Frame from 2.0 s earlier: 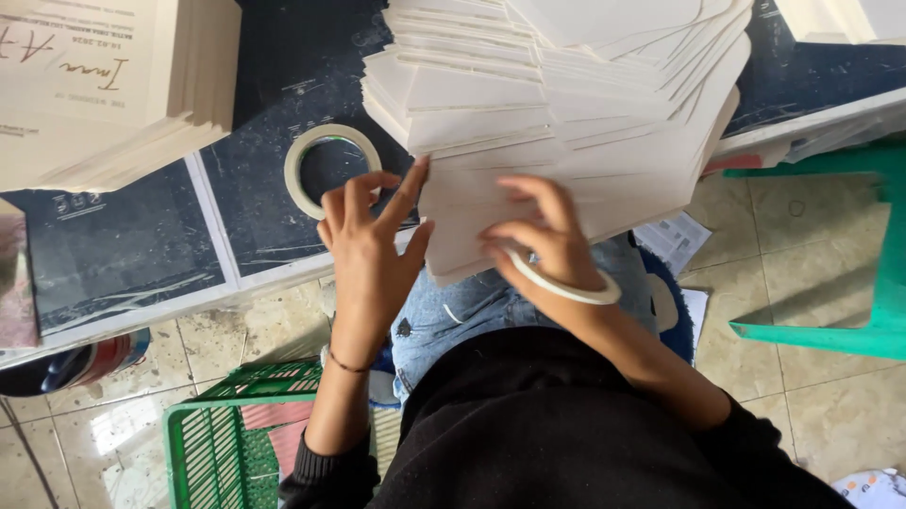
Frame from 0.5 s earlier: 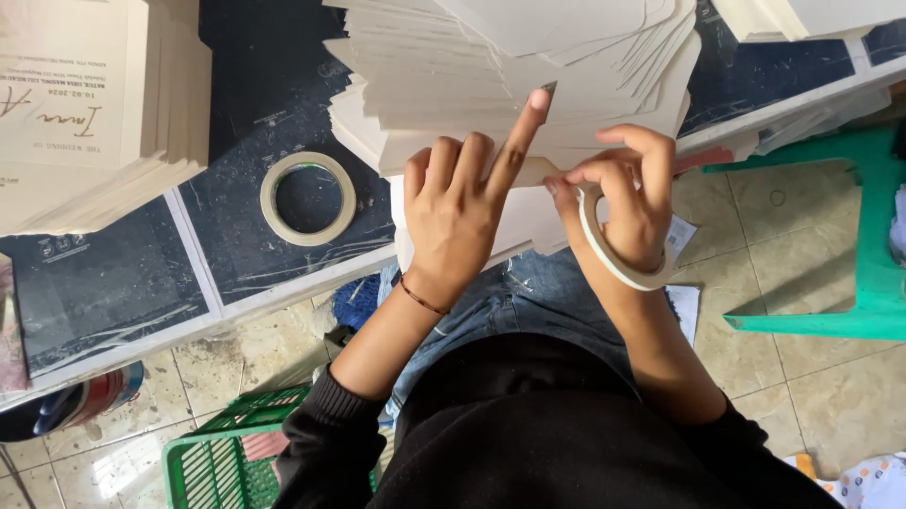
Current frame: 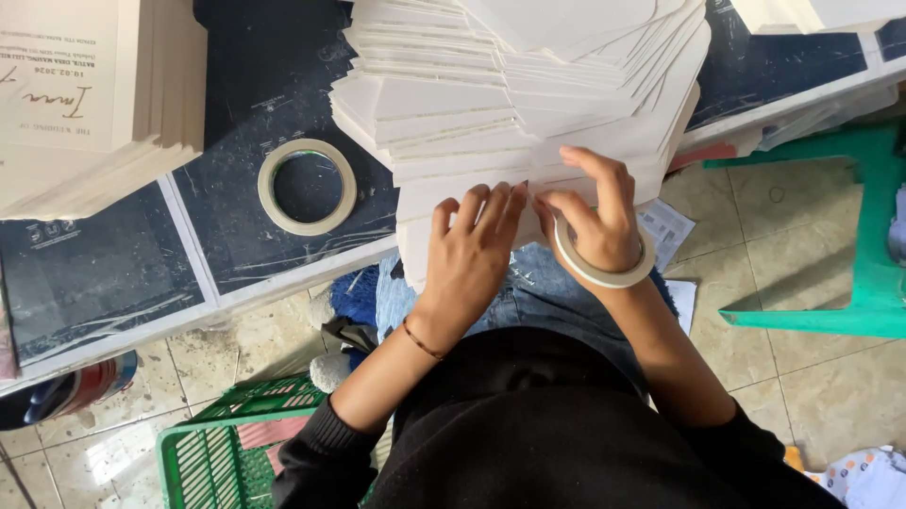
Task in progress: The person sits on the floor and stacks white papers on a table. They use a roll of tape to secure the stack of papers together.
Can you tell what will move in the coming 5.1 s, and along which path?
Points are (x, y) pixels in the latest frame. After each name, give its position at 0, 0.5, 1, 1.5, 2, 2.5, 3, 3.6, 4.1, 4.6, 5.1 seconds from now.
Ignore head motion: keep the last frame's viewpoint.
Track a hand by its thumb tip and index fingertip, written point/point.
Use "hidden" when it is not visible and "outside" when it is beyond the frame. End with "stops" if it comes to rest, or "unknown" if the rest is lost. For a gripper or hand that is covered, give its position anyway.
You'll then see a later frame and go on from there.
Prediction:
thin white tape roll: (604, 249) (527, 282) (517, 287) (611, 247) (615, 227) (608, 269) (509, 293) (621, 252) (640, 245) (609, 239) (547, 278)
small dark cutter blade: (524, 187) (399, 188) (394, 213) (507, 189) (519, 113) (528, 178) (393, 214) (415, 220) (524, 138) (514, 194) (414, 174)
left hand: (496, 217)/(522, 188) (406, 248)/(396, 186) (412, 265)/(384, 210) (502, 247)/(504, 189) (482, 166)/(518, 122) (499, 215)/(524, 182) (402, 267)/(384, 212) (430, 266)/(412, 217) (501, 191)/(533, 133) (479, 223)/(511, 191) (412, 232)/(413, 174)
right hand: (537, 194)/(547, 197) (455, 260)/(456, 257) (443, 251)/(455, 250) (538, 214)/(556, 213) (556, 175)/(565, 177) (544, 206)/(549, 211) (433, 267)/(437, 268) (546, 219)/(562, 219) (562, 182)/(587, 195) (547, 193)/(554, 194) (474, 251)/(472, 246)

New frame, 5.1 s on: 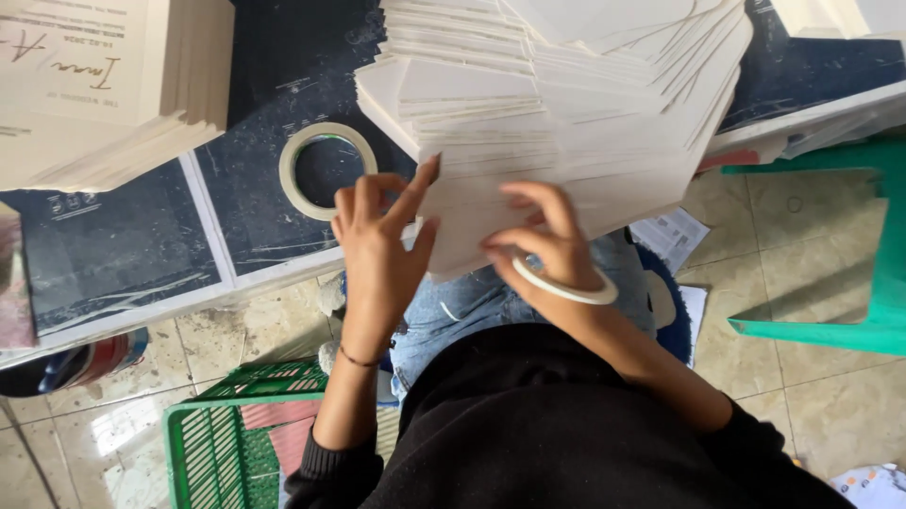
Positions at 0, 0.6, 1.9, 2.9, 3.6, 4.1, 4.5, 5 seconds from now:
thin white tape roll: (565, 279) (548, 279) (624, 255) (542, 289) (659, 252) (638, 241) (629, 272) (516, 279)
small dark cutter blade: (436, 165) (414, 196) (547, 190) (413, 212) (558, 148) (527, 188) (540, 186) (413, 199)
left hand: (430, 225)/(435, 166) (424, 254)/(403, 196) (507, 221)/(544, 186) (430, 261)/(406, 208) (539, 199)/(559, 141) (494, 218)/(527, 184) (490, 218)/(531, 182) (422, 258)/(403, 198)
right hand: (492, 247)/(491, 242) (475, 239)/(487, 229) (558, 196)/(569, 201) (470, 253)/(477, 252) (575, 196)/(600, 205) (576, 188)/(585, 179) (556, 212)/(560, 212) (441, 256)/(447, 254)

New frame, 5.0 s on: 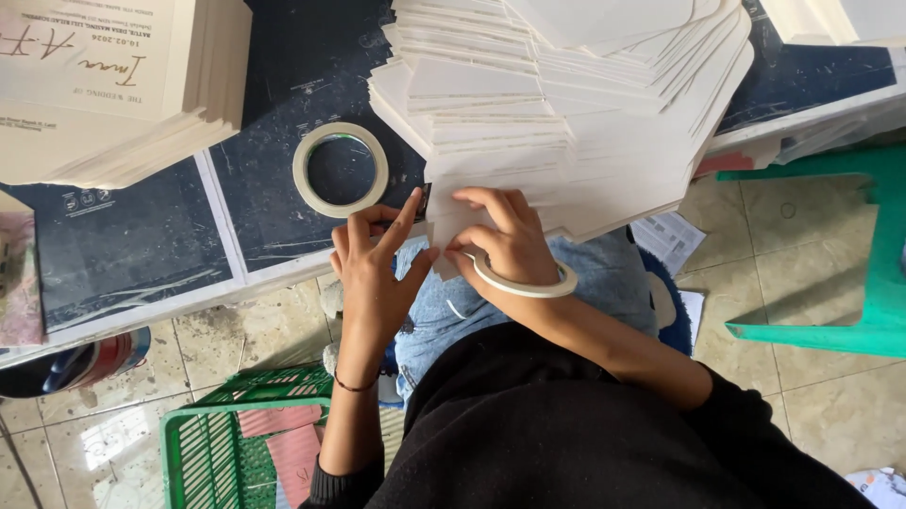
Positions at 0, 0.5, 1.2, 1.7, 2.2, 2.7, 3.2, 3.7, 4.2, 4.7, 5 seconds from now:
thin white tape roll: (525, 274) (644, 247) (642, 236) (618, 272) (529, 290) (639, 250) (638, 241) (628, 260) (535, 276) (585, 267) (638, 247)
small dark cutter blade: (425, 197) (452, 182) (544, 177) (515, 174) (425, 201) (474, 193) (532, 128) (555, 182) (424, 194) (421, 195) (483, 178)
left hand: (433, 254)/(416, 196) (464, 248)/(452, 181) (512, 206)/(544, 165) (471, 216)/(507, 178) (441, 260)/(415, 199) (481, 251)/(474, 190) (488, 170)/(529, 123) (518, 219)/(554, 181) (428, 250)/(418, 187) (439, 252)/(415, 191) (489, 243)/(481, 175)
right hand: (452, 253)/(458, 250) (569, 213)/(586, 214) (575, 189)/(585, 186) (549, 220)/(551, 213) (457, 261)/(459, 259) (568, 214)/(586, 215) (575, 185)/(589, 189) (565, 203)/(573, 206) (458, 252)/(464, 249) (512, 232)/(525, 232) (567, 215)/(583, 215)

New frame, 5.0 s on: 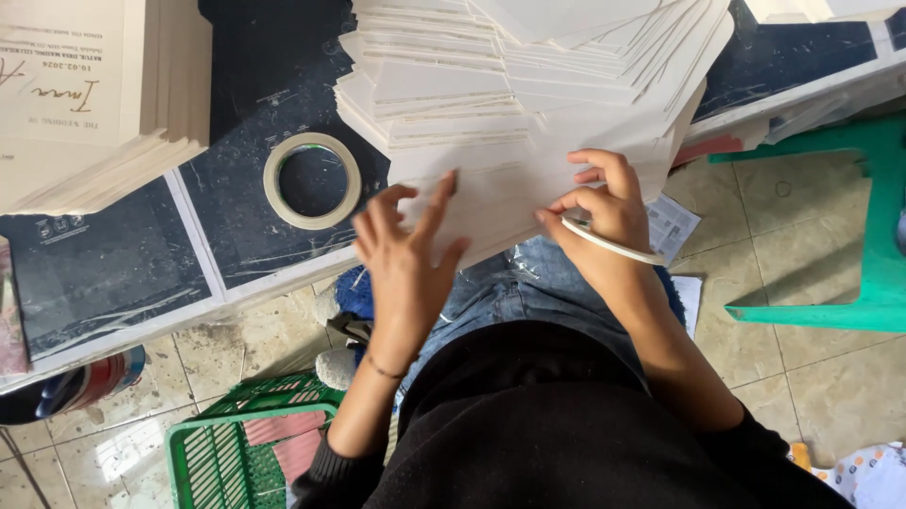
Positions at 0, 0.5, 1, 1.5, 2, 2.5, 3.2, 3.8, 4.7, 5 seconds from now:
thin white tape roll: (614, 242) (634, 236) (610, 236) (603, 270) (504, 274) (603, 241) (611, 232) (599, 264) (587, 257) (614, 241)
small dark cutter blade: (453, 181) (552, 142) (510, 155) (518, 186) (396, 195) (403, 187) (497, 113) (516, 185) (403, 210) (483, 186)
left hand: (465, 245)/(450, 178) (527, 214)/(546, 145) (469, 182)/(509, 148) (479, 215)/(509, 182) (405, 251)/(389, 192) (423, 252)/(398, 183) (460, 159)/(495, 113) (477, 220)/(509, 185) (424, 268)/(398, 208) (492, 251)/(482, 186)
right hand: (542, 213)/(557, 212) (557, 173)/(577, 184) (550, 179)/(554, 161) (529, 207)/(534, 206) (430, 253)/(431, 250) (526, 211)/(540, 210) (544, 185)/(552, 182) (529, 209)/(535, 211) (511, 231)/(527, 230) (546, 216)/(563, 216)

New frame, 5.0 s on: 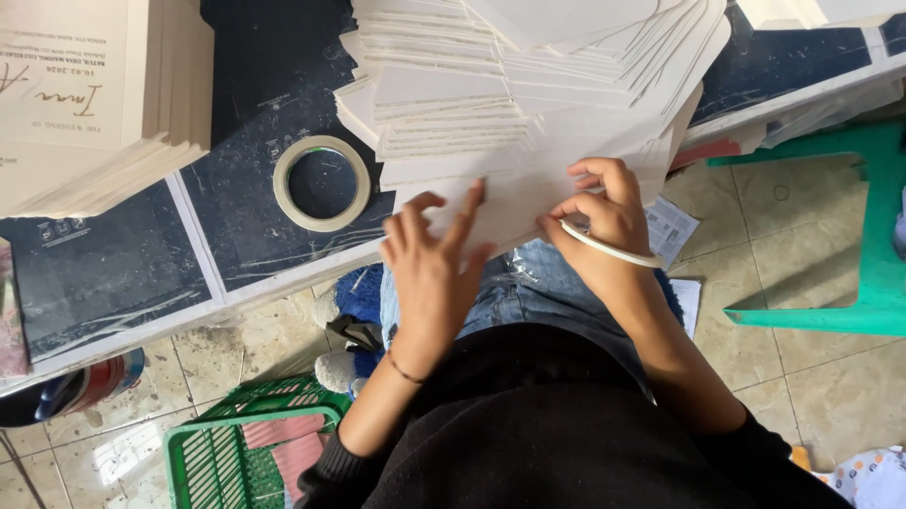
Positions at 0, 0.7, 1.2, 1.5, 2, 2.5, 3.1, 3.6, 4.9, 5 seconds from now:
thin white tape roll: (612, 243) (616, 234) (548, 275) (510, 284) (624, 245) (625, 240) (601, 267) (508, 288) (612, 229) (615, 229)
small dark cutter blade: (481, 188) (520, 189) (419, 181) (399, 209) (418, 198) (504, 139) (527, 187) (395, 212) (499, 156) (493, 157)
left hand: (491, 252)/(481, 188) (492, 226)/(518, 187) (419, 244)/(418, 181) (420, 270)/(394, 208) (445, 259)/(418, 195) (476, 177)/(500, 132) (485, 218)/(522, 186) (412, 267)/(385, 211) (462, 190)/(496, 146) (455, 189)/(488, 145)
right hand: (544, 218)/(560, 218) (548, 195)/(558, 190) (473, 251)/(477, 247) (435, 269)/(442, 263) (547, 217)/(564, 218) (551, 184)/(569, 189) (535, 211)/(539, 213) (437, 268)/(438, 265) (543, 182)/(560, 184) (544, 183)/(561, 185)

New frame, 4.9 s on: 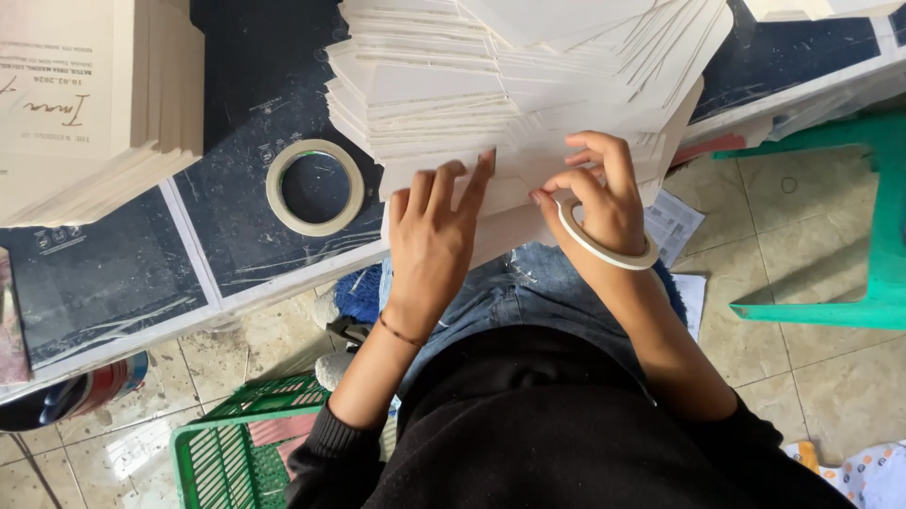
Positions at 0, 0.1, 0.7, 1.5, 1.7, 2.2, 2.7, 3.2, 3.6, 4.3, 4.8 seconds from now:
thin white tape roll: (607, 233) (610, 233) (595, 221) (585, 226) (549, 219) (533, 201) (540, 159) (578, 140) (656, 37) (537, 171) (515, 267)
fanned stack of white papers: (529, 82) (529, 82) (527, 53) (527, 62) (526, 58) (522, 43) outside outside outside outside (518, 52)
small dark cutter blade: (491, 160) (485, 161) (450, 121) (376, 124) (345, 111) (332, 86) (350, 95) (360, 122) (357, 143) (359, 183) (390, 182)
left hand: (455, 195)/(487, 151) (447, 193)/(479, 149) (425, 154)/(449, 112) (388, 177)/(381, 127) (361, 160)/(340, 110) (348, 148)/(325, 97) (353, 150)/(335, 102) (385, 183)/(346, 110) (390, 202)/(346, 144) (397, 233)/(355, 182) (406, 246)/(375, 178)
right hand: (537, 186)/(554, 188) (537, 186)/(554, 189) (533, 171)/(544, 168) (509, 186)/(517, 168) (473, 188)/(476, 157) (455, 172)/(454, 134) (454, 168)/(462, 115) (524, 41)/(512, 4) outside (466, 151)/(466, 94) (440, 249)/(439, 246)

